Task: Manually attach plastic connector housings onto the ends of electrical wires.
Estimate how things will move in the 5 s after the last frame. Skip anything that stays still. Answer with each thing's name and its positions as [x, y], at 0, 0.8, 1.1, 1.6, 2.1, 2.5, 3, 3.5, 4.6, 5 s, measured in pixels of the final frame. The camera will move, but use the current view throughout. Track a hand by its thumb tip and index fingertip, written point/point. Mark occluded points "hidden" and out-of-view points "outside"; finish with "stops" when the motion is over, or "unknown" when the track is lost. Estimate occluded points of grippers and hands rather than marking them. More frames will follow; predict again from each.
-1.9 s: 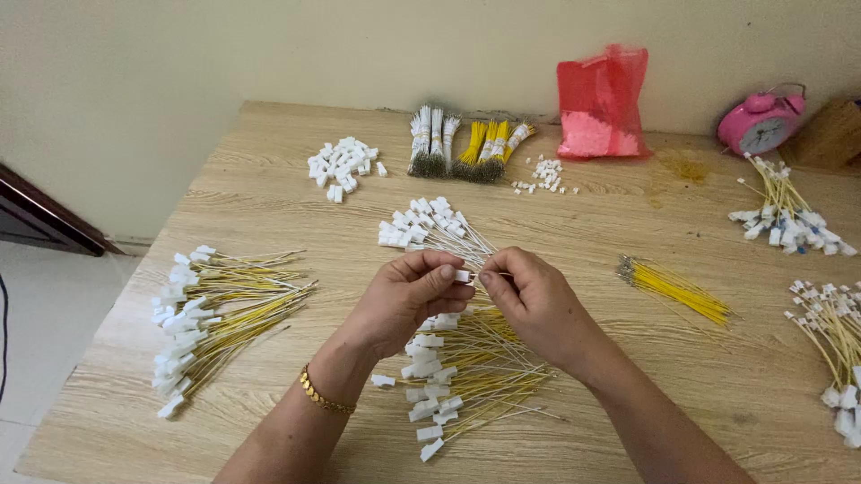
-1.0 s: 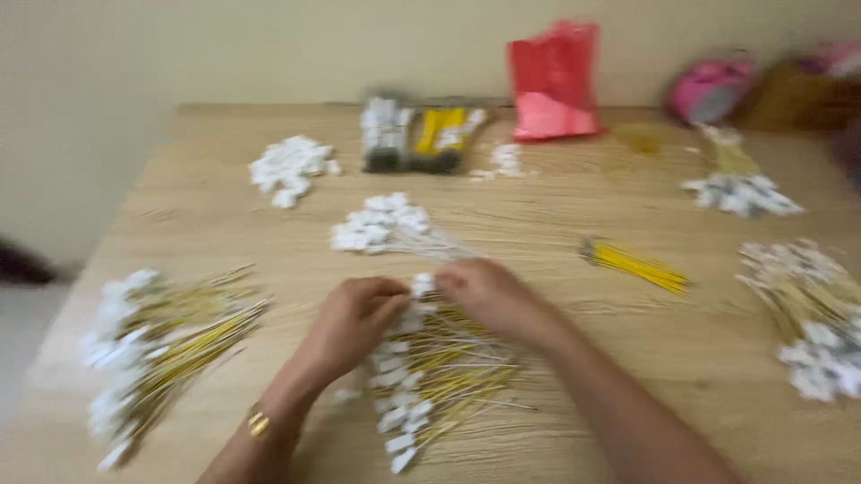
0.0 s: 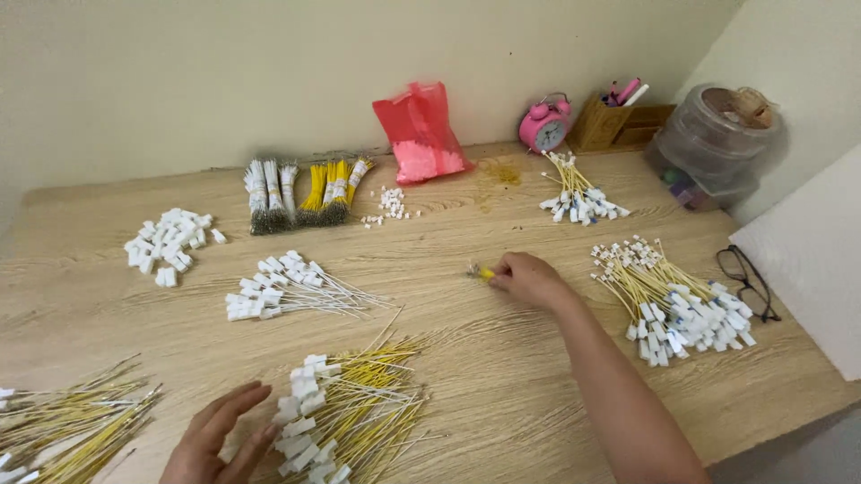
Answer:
small bunch of yellow wires: [486, 273] [435, 285] [345, 350] [385, 301] [397, 291] [375, 287] [305, 317] [300, 323] [315, 366] [331, 314]
white connector with wire: hidden hidden hidden hidden hidden [299, 283] [289, 339] [290, 342] [299, 373] [299, 373]
left hand: [277, 427]/[265, 389] [292, 378]/[270, 330] [367, 364]/[357, 323] [297, 274]/[313, 260] [304, 290]/[319, 287] [298, 289]/[307, 279] [254, 337]/[283, 329] [258, 341]/[284, 331] [235, 341]/[230, 328] [258, 341]/[254, 328]
right hand: [492, 286]/[503, 278] [443, 293]/[442, 296] [368, 378]/[357, 373] [386, 317]/[384, 313] [392, 307]/[389, 304] [372, 304]/[371, 303] [321, 337]/[325, 327] [313, 343]/[320, 334] [332, 383]/[334, 375] [350, 339]/[337, 324]

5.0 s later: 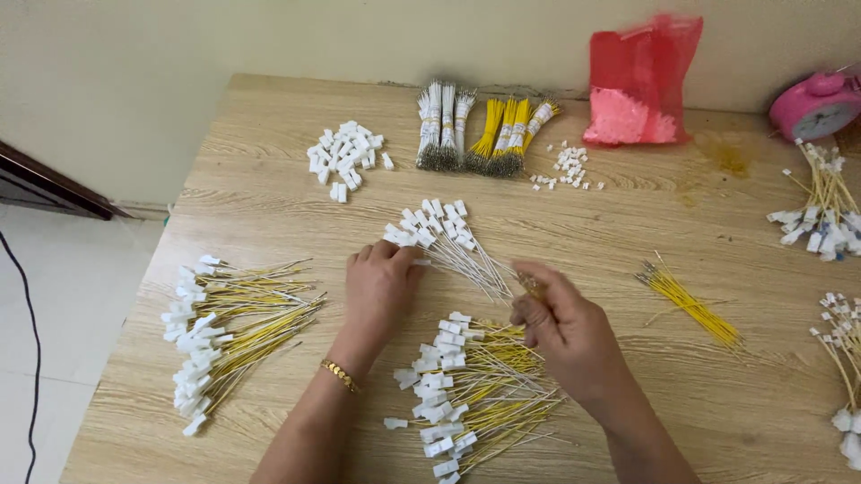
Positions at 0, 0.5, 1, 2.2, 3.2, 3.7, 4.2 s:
small bunch of yellow wires: [533, 286] [520, 296] [520, 299] [516, 311] [501, 323] [497, 320] [519, 298]
white connector with wire: hidden hidden [427, 276] [462, 305] [461, 325] [457, 321] hidden
left hand: [420, 268]/[418, 254] [426, 270]/[420, 256] [432, 282]/[438, 269] [459, 311]/[468, 296] [466, 332]/[474, 319] [445, 305]/[449, 288] [420, 249]/[419, 227]
right hand: [522, 304]/[508, 282] [511, 307]/[502, 295] [501, 306]/[496, 298] [497, 318]/[501, 303] [489, 331]/[491, 320] [487, 328]/[484, 322] [513, 320]/[505, 290]

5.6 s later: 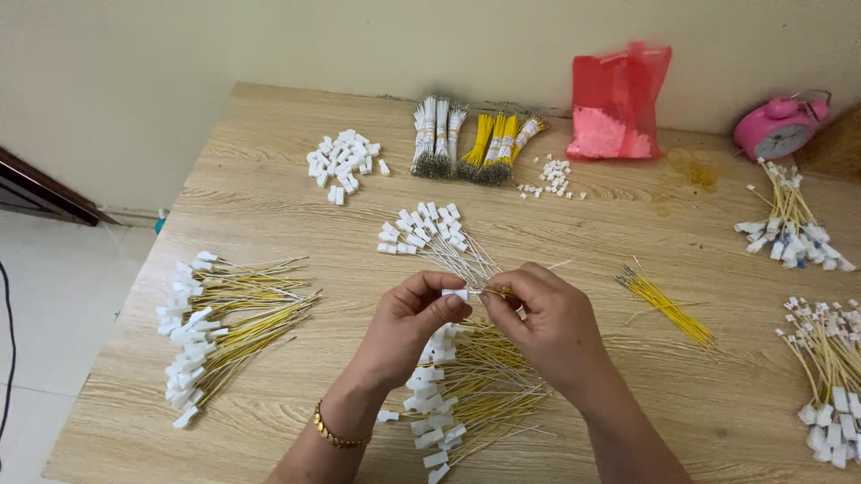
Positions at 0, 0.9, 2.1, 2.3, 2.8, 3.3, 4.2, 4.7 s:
small bunch of yellow wires: [506, 296] [483, 307] [502, 298] [506, 297] [513, 292] [502, 301] [496, 290] [503, 297]
left hand: [454, 298]/[462, 287] [454, 309]/[463, 302] [463, 297]/[467, 288] [460, 297]/[466, 292] [449, 292]/[459, 281] [451, 295]/[461, 288] [391, 246]/[385, 232] [441, 290]/[448, 281]
right hand: [488, 302]/[491, 290] [475, 312]/[483, 313] [482, 300]/[482, 294] [483, 302]/[480, 297] [491, 301]/[492, 295] [485, 308]/[487, 303] [489, 299]/[486, 284] [479, 302]/[475, 286]

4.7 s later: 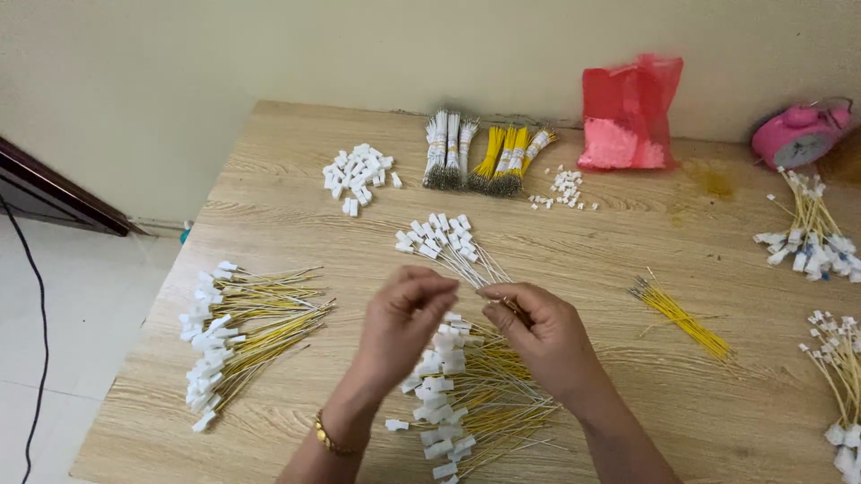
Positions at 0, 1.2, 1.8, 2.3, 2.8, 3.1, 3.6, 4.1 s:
small bunch of yellow wires: [513, 307] [508, 307] [501, 313] [499, 318] [510, 306] [516, 299] [507, 305] [506, 310]
white connector with wire: hidden [462, 304] [468, 308] [473, 317] hidden hidden hidden hidden
white connector with wire: hidden hidden hidden hidden hidden [396, 252] [458, 303] [460, 300]
left hand: [451, 299]/[458, 290] [450, 302]/[451, 287] [456, 305]/[455, 293] [464, 313]/[462, 304] [405, 249]/[402, 239] [407, 262]/[403, 246] [461, 313]/[464, 295] [459, 304]/[465, 285]
right hand: [489, 311]/[485, 295] [493, 310]/[494, 302] [486, 318]/[489, 310] [487, 322]/[490, 320] [482, 324]/[481, 333] [508, 307]/[499, 297] [495, 314]/[491, 302] [496, 318]/[496, 307]

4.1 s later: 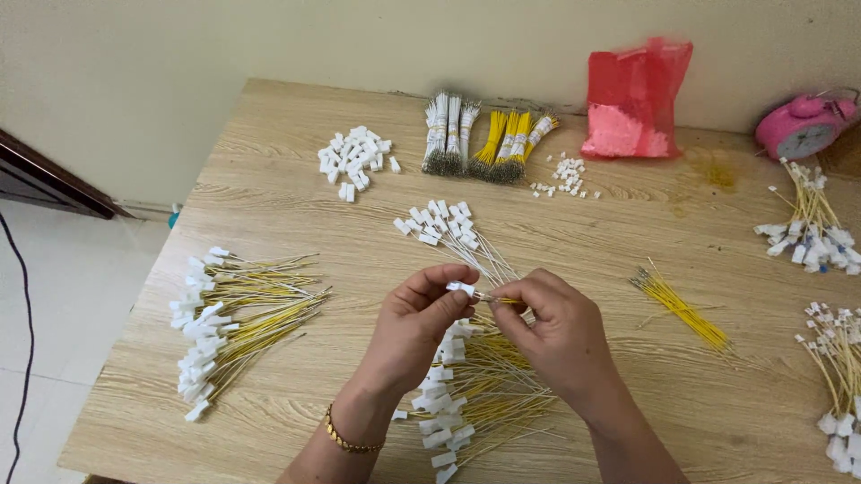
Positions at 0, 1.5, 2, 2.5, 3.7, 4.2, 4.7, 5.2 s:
small bunch of yellow wires: [509, 300] [505, 284] [520, 292] [519, 297] [516, 303] [529, 312] [522, 300] [515, 301]
white connector with wire: [402, 226] [400, 229] [458, 275] [472, 286] [471, 294] [458, 283] [470, 287] [474, 292]
left hand: [460, 293]/[466, 274] [395, 232]/[397, 220] [455, 278]/[463, 269] [457, 273]/[473, 273] [453, 279]/[468, 280] [440, 271]/[455, 273] [448, 277]/[465, 276] [453, 280]/[468, 282]

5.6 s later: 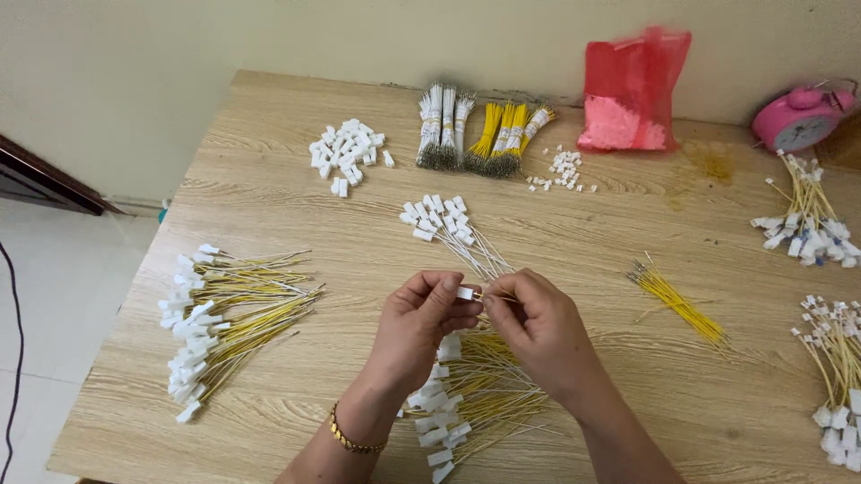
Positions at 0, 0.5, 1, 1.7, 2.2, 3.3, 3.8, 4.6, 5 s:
white connector with wire: hidden hidden hidden [462, 286] [471, 292] [455, 312] hidden hidden hidden
white connector with wire: hidden hidden hidden hidden hidden hidden hidden [396, 235] [427, 270]
single yellow wire: hidden hidden hidden hidden hidden hidden [654, 290] [530, 259] [462, 275]
left hand: [449, 279]/[460, 282] [454, 285]/[463, 285] [425, 241]/[420, 234] [444, 275]/[465, 278] [448, 278]/[467, 281] [451, 308]/[445, 307] [400, 230]/[397, 211] [405, 240]/[400, 228] [422, 278]/[424, 253]
right hand: [489, 303]/[491, 296] [486, 302]/[491, 294] [484, 305]/[475, 293] [502, 295]/[501, 284] [496, 301]/[497, 292] [573, 300]/[572, 285] [657, 317]/[661, 309] [531, 268]/[534, 258] [466, 283]/[473, 276]

